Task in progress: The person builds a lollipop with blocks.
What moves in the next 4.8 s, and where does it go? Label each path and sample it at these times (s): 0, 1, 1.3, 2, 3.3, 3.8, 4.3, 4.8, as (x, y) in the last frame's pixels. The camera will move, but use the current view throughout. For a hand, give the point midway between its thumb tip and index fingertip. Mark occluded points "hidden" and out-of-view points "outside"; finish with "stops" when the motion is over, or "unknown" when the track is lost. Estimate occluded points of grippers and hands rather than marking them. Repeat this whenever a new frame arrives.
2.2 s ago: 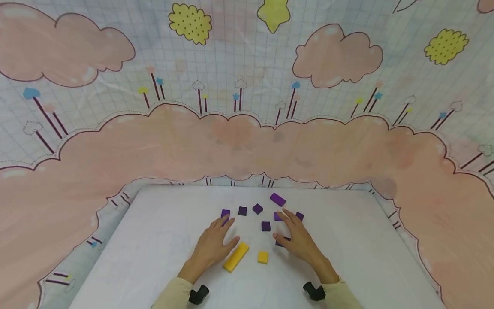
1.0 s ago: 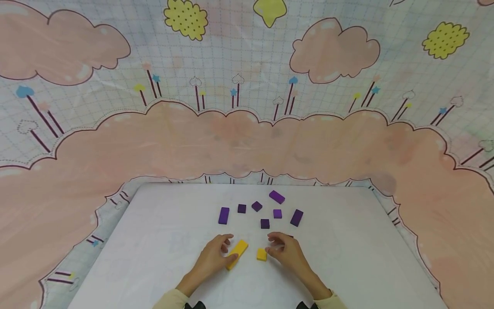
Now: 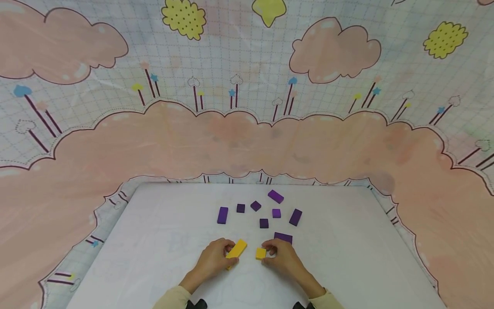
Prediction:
long yellow block: (236, 253) (241, 253) (243, 253) (252, 254) (253, 260) (254, 260) (256, 262) (258, 262)
small yellow square block: (261, 253) (264, 245) (263, 241) (262, 238) stops
left hand: (232, 253) (236, 255) (238, 255) (247, 258) (249, 263) (251, 262) stops
right hand: (257, 255) (260, 246) (259, 242) stops

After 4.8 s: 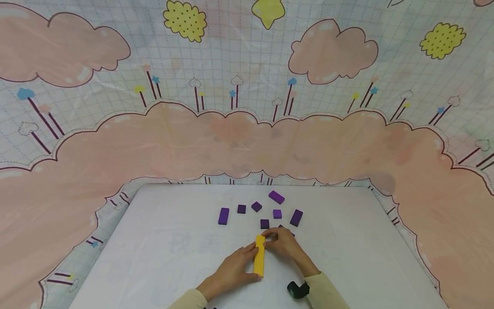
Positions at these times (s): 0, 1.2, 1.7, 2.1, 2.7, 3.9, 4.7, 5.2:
right hand: (257, 241) (257, 240) (257, 241) (256, 241) (263, 234) (284, 234) (285, 233) (286, 229)

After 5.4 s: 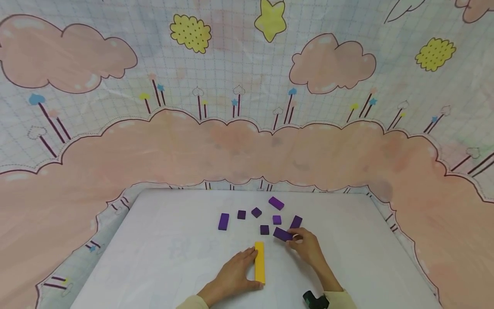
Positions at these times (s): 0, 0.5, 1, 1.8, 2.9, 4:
purple rectangular block: (283, 234) (274, 235) (266, 236) (263, 236) stops
right hand: (282, 238) (273, 237) (266, 237) (261, 236) stops

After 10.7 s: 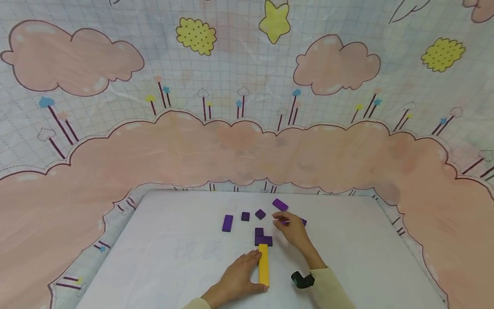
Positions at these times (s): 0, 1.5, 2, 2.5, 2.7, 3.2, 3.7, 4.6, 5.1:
bright purple square block: (282, 221) (282, 221) (282, 221) (282, 223) (283, 221) (284, 220) (284, 220) (278, 225) (273, 227)
right hand: (268, 219) (280, 218) (279, 220) (279, 221) (279, 221) (281, 219) (281, 219) (275, 224) (270, 226)

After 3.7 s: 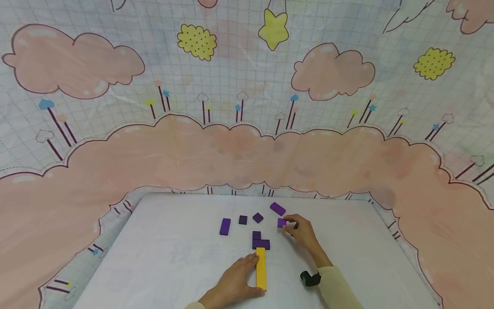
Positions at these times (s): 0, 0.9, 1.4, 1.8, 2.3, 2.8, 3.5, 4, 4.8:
bright purple square block: (282, 223) (275, 228) (271, 230) (267, 232) (266, 233) stops
right hand: (279, 223) (272, 228) (267, 229) (264, 231) (263, 233) (262, 233) (262, 233) (267, 228) (279, 223)

